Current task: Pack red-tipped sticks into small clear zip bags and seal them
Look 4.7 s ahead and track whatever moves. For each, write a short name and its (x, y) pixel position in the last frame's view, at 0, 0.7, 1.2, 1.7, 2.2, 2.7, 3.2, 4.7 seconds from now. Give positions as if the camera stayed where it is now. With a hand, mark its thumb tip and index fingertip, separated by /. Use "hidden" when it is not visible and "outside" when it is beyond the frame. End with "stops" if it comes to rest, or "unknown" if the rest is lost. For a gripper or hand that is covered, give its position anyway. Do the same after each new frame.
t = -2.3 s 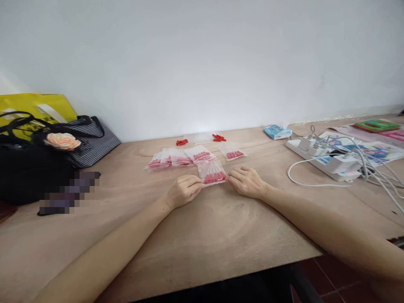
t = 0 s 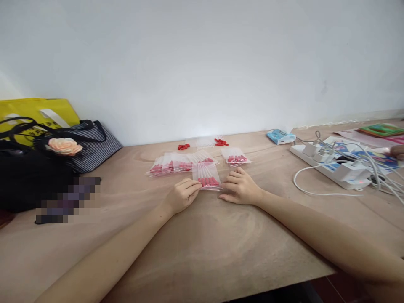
clear zip bag of red-tipped sticks: (206, 175) (213, 177) (212, 176) (210, 174) (211, 176) (212, 175) (211, 175) (221, 151)
clear zip bag of red-tipped sticks: (204, 157) (204, 157) (204, 157) (204, 157) (204, 157) (204, 157) (204, 157) (210, 176)
left hand: (199, 189)/(204, 189) (202, 191)/(203, 193) (208, 189)/(211, 188) (216, 190)/(217, 190) (207, 188)/(209, 189) (205, 190)/(198, 192) (209, 190)/(206, 191) (213, 194)/(214, 185)
right hand: (219, 197)/(222, 189) (227, 186)/(228, 190) (225, 186)/(226, 189) (221, 188)/(223, 191) (225, 186)/(225, 190) (228, 184)/(229, 187) (215, 187)/(217, 189) (230, 151)/(231, 153)

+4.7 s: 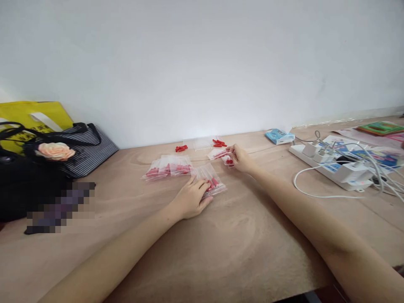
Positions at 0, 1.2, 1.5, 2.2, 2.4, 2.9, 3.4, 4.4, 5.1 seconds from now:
clear zip bag of red-tipped sticks: (220, 153) (213, 162) stops
clear zip bag of red-tipped sticks: (209, 179) (203, 190) (203, 190) (206, 187) (202, 185) (202, 188) (203, 187) (201, 188) (223, 159)
left hand: (212, 198)/(213, 188) (193, 207)/(197, 210) (193, 205)/(196, 207) (200, 201)/(203, 200) (211, 201)/(213, 201) (206, 203)/(208, 204) (191, 200)/(193, 202) (196, 202)/(197, 205) (178, 174)/(184, 168)
right hand: (229, 152)/(230, 154) (220, 204)/(220, 203) (221, 198)/(221, 201) (221, 196)/(222, 200) (217, 199)/(218, 202) (218, 199)/(219, 202) (220, 197)/(222, 201) (205, 200)/(209, 199) (233, 163)/(237, 165)

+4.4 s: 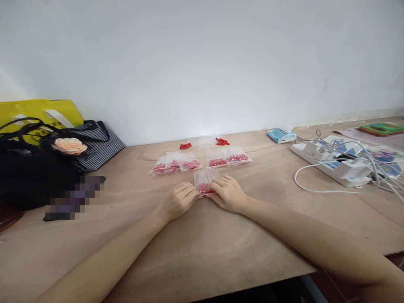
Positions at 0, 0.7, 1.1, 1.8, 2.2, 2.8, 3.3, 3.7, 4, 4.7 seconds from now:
clear zip bag of red-tipped sticks: (206, 181) (227, 155) (213, 157) stops
clear zip bag of red-tipped sticks: (187, 161) (187, 161) (188, 165) (201, 181) (199, 183) (199, 183) (198, 183) (200, 186) (205, 188) (208, 182)
left hand: (200, 195)/(201, 198) (182, 170)/(188, 164) (185, 174)/(191, 173) (198, 196)/(205, 195) (205, 200)/(209, 190) (204, 194)/(208, 189) (208, 194)/(210, 189) (204, 202)/(206, 187) (198, 203)/(200, 205) (201, 196)/(206, 197)
right hand: (208, 194)/(212, 193) (235, 159)/(239, 161) (217, 161)/(218, 160) (221, 193)/(221, 190) (218, 193)/(222, 196) (217, 194)/(221, 197) (216, 195)/(218, 199) (218, 194)/(220, 198) (223, 199)/(226, 203) (220, 195)/(225, 198)

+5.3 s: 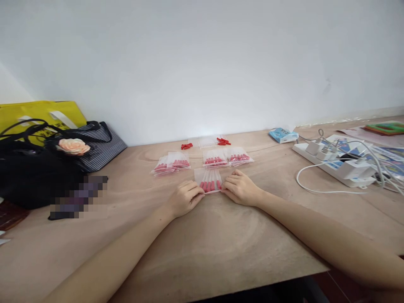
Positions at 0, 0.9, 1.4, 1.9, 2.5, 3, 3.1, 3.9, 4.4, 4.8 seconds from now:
clear zip bag of red-tipped sticks: (208, 180) (208, 179) (209, 180) (211, 182) (207, 181) (207, 183) (205, 185) (193, 159) (193, 162) (193, 162)
clear zip bag of red-tipped sticks: (179, 160) (179, 160) (179, 160) (179, 160) (179, 160) (179, 160) (179, 160) (175, 161) (174, 162) (183, 171)
left hand: (204, 194)/(204, 196) (217, 191)/(212, 194) (210, 192)/(207, 196) (188, 193)/(189, 198) (208, 193)/(208, 196) (191, 184)/(189, 175) (193, 186)/(191, 178) (195, 163)/(193, 157) (181, 161)/(175, 157) unknown
right hand: (222, 189)/(225, 191) (219, 190)/(224, 192) (221, 188)/(225, 190) (228, 186)/(231, 188) (221, 191)/(224, 193) (223, 193)/(226, 196) (221, 195)/(224, 197) (221, 199)/(220, 200) stops

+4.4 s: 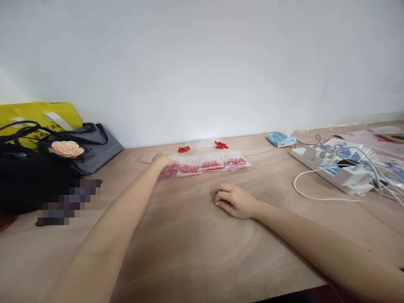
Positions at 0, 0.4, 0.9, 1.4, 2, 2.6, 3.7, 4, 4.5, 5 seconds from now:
clear zip bag of red-tipped sticks: (170, 165) (179, 175) (195, 192) (209, 196) (209, 190) (209, 189) (209, 190) (208, 189) (207, 188) (205, 188)
right hand: (217, 204)/(217, 206) (217, 204)/(217, 205) (219, 204)/(217, 195) (226, 213)/(224, 200) (226, 206)/(226, 207) (224, 204)/(226, 205) (225, 200)/(226, 203) (226, 200)/(228, 204) (218, 199)/(223, 204) (218, 200)/(219, 204)

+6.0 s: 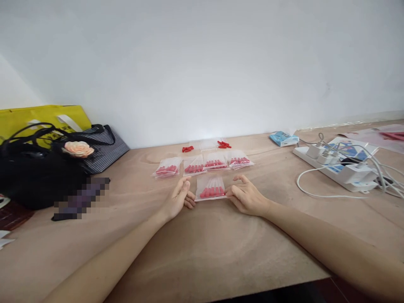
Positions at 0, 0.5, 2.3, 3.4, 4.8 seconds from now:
clear zip bag of red-tipped sticks: (210, 187) (189, 179) (194, 165) stops
clear zip bag of red-tipped sticks: (168, 167) (168, 167) (159, 171) (213, 194) (216, 188)
left hand: (191, 184)/(193, 181) (190, 176)/(187, 173) (161, 174)/(162, 173) (200, 210)/(203, 200) (205, 200)/(207, 196)
right hand: (230, 195)/(229, 200) (223, 205)/(222, 204) (226, 201)/(225, 202) (226, 219)/(222, 206) (230, 195)/(228, 198)

